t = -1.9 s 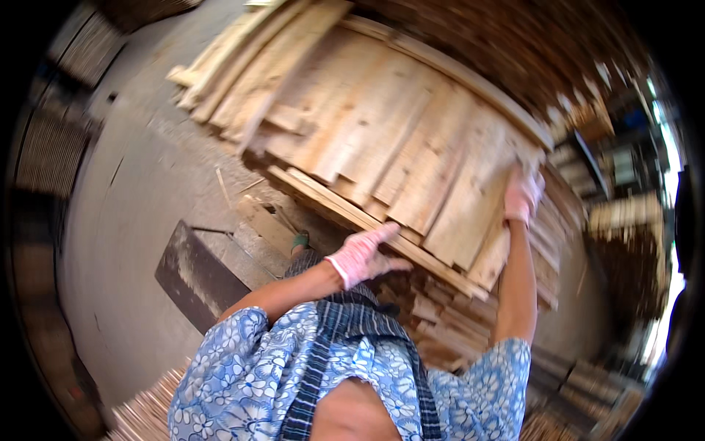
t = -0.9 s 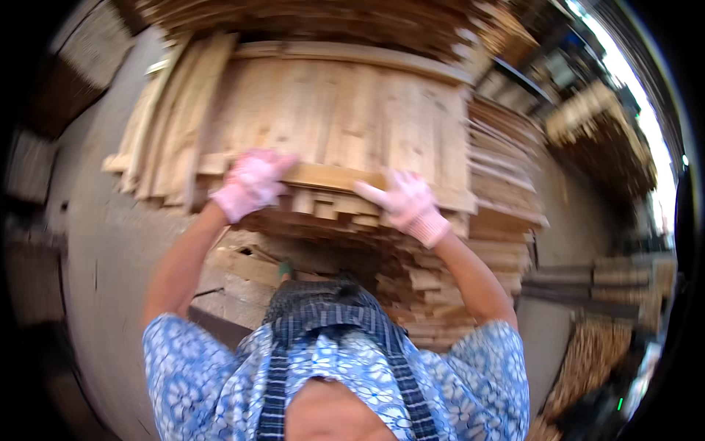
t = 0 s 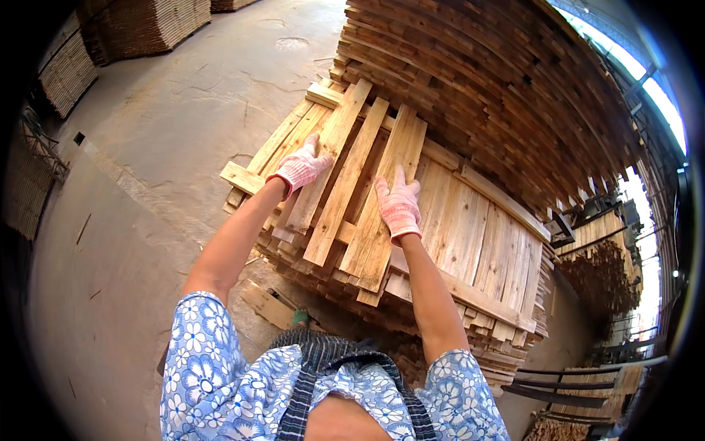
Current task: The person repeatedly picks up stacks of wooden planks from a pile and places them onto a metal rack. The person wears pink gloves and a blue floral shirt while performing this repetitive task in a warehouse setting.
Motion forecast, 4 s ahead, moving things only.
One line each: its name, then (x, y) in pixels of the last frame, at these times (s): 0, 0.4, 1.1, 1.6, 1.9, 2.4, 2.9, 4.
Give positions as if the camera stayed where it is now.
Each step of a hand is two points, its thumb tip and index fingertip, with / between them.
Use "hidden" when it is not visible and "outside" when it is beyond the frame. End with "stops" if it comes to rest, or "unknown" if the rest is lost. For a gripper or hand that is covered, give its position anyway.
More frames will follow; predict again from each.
pale wooden plank: (331, 149) (308, 128) (291, 128) (290, 137) (293, 135) (293, 135) hidden hidden
wide knotty wooden plank: (388, 198) (390, 197) (350, 172) (318, 161) (307, 151) (307, 151) hidden hidden
left hand: (331, 159)/(315, 136) (307, 137)/(301, 130) (291, 139)/(287, 128) (300, 137)/(285, 129) (294, 140)/(274, 133) (269, 128)/(264, 107) (434, 390)/(437, 385) (484, 352)/(489, 339)
right hand: (379, 180)/(402, 167) (382, 180)/(408, 166) (361, 146)/(367, 142) (327, 140)/(342, 135) (351, 140)/(372, 119) (341, 167)/(357, 145) (431, 382)/(434, 383) (487, 400)/(487, 408)

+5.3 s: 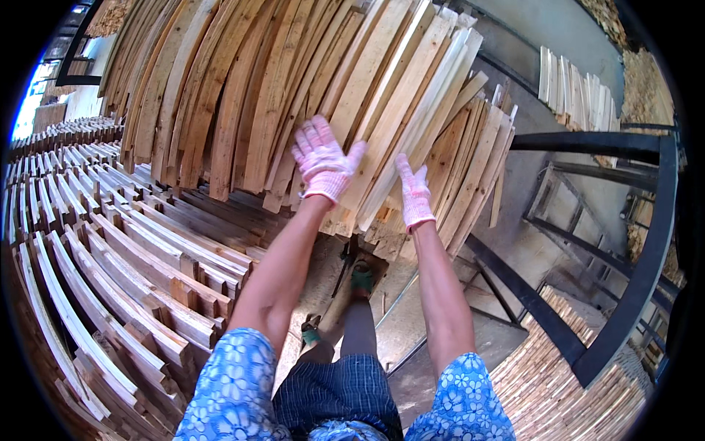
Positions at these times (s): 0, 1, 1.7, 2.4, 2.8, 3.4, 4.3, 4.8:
bundle of pale wooden slats: (402, 121) (394, 183) (383, 229) (387, 316) (85, 414) (100, 356) (84, 311) (84, 311)
light wooden slat: hidden hidden hidden hidden hidden (93, 390) (115, 421) (146, 435)
left hand: (362, 143)/(314, 117) (345, 224)/(324, 214) (338, 277)/(331, 249) (314, 415)/(301, 324) outside/(140, 420) (118, 404)/(107, 390) (128, 434)/(116, 409) (151, 437)/(137, 428)
right hand: (397, 157)/(428, 168) (399, 227)/(396, 222) (392, 277)/(394, 263) (395, 398)/(397, 369) unknown

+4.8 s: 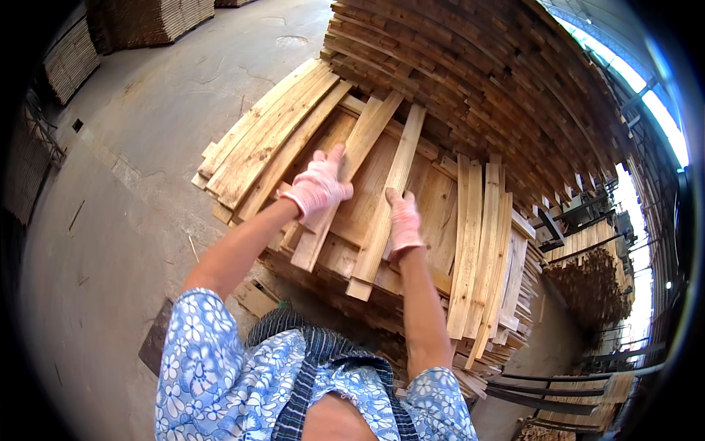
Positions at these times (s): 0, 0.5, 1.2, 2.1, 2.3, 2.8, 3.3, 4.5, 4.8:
bundle of pale wooden slats: (481, 248) (481, 248) (481, 248) (463, 250) (468, 246) (485, 249) (485, 249) (502, 261) (515, 266)
light wooden slat: (347, 176) (282, 141) (287, 149) (287, 149) (287, 149) (287, 149) (287, 149) hidden hidden
long pale wooden slat: (390, 198) (379, 191) (309, 169) (328, 173) (328, 173) (328, 173) (328, 173) hidden hidden
smooth wooden slat: hidden hidden hidden (459, 248) (445, 241) (392, 192) (345, 189) (318, 159) hidden
thin wooden slat: hidden hidden hidden hidden hidden hidden hidden (466, 244) (412, 203)
left hand: (349, 189)/(339, 146) (276, 176)/(277, 142) (247, 123)/(235, 123) (467, 235)/(442, 218) (466, 223)/(437, 206) (403, 183)/(394, 146) (354, 174)/(359, 154) (459, 221)/(465, 207) (398, 184)/(402, 152)
right hand: (387, 189)/(406, 189) (367, 181)/(396, 163) (300, 159)/(309, 146) (487, 256)/(504, 248) (487, 260)/(507, 251) (515, 264)/(524, 247) (400, 210)/(421, 185) (491, 282)/(511, 264) (493, 289)/(515, 271)

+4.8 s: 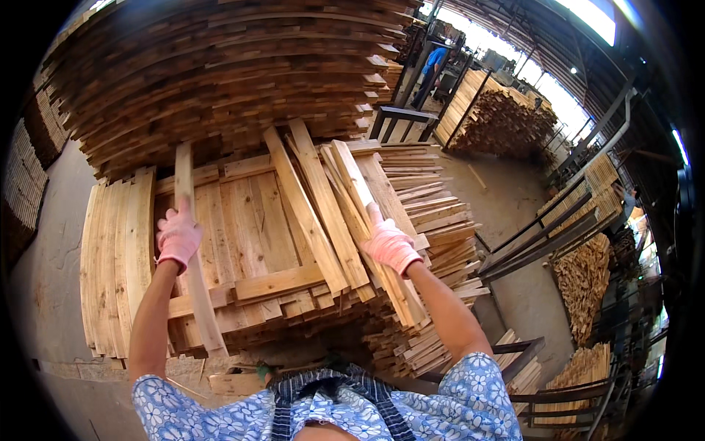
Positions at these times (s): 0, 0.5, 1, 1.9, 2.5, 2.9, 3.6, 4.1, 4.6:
bundle of pale wooden slats: (342, 215) (211, 233) (211, 233) (345, 207) (413, 187) (412, 192) (385, 209) (336, 230) (194, 262)
thin wooden slat: (193, 248) (151, 274) (171, 273) stops
left hand: (195, 230)/(181, 200) (171, 239)/(160, 219) (104, 255)/(107, 262) (309, 210)/(295, 194) (356, 188)/(324, 174) (361, 194)/(345, 174) (289, 225)/(266, 198) (218, 242)/(201, 222) (89, 311)/(91, 313)
right hand: (364, 241)/(377, 204) (258, 256)/(267, 204) (200, 251)/(215, 221) (373, 195)/(377, 166) (393, 197)/(394, 167) (386, 196)/(383, 171) (356, 204)/(360, 174) (342, 198)/(336, 200) (240, 219)/(246, 211)

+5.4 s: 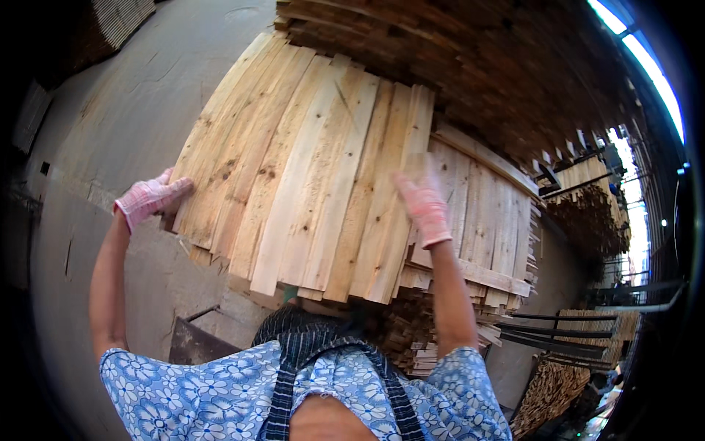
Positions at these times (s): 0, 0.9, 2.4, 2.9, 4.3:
bundle of pale wooden slats: (402, 193) (425, 200) hidden hidden hidden
left hand: (188, 171)/(176, 160) (218, 117)/(197, 117) (538, 328)/(546, 327) (418, 353)/(418, 348) (439, 348)/(448, 344)
right hand: (397, 176)/(431, 159) (420, 180)/(430, 160) (473, 335)/(471, 332) (423, 378)/(422, 377) (429, 375)/(420, 376)

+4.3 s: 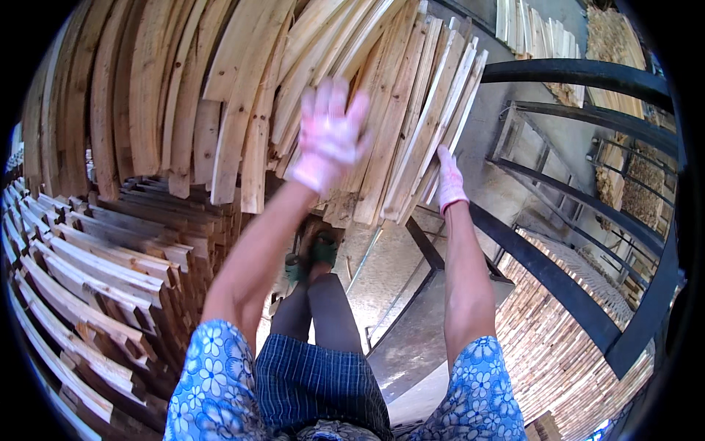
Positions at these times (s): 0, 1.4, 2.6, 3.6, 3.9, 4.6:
bundle of mixed wooden slats: (424, 121) (391, 183) (386, 291) hidden hidden hidden
left hand: (366, 134)/(359, 103) (328, 199)/(331, 203) (343, 338)/(311, 263) unknown
right hand: (445, 143)/(440, 145) (418, 222)/(399, 212) (411, 288)/(391, 264) unknown

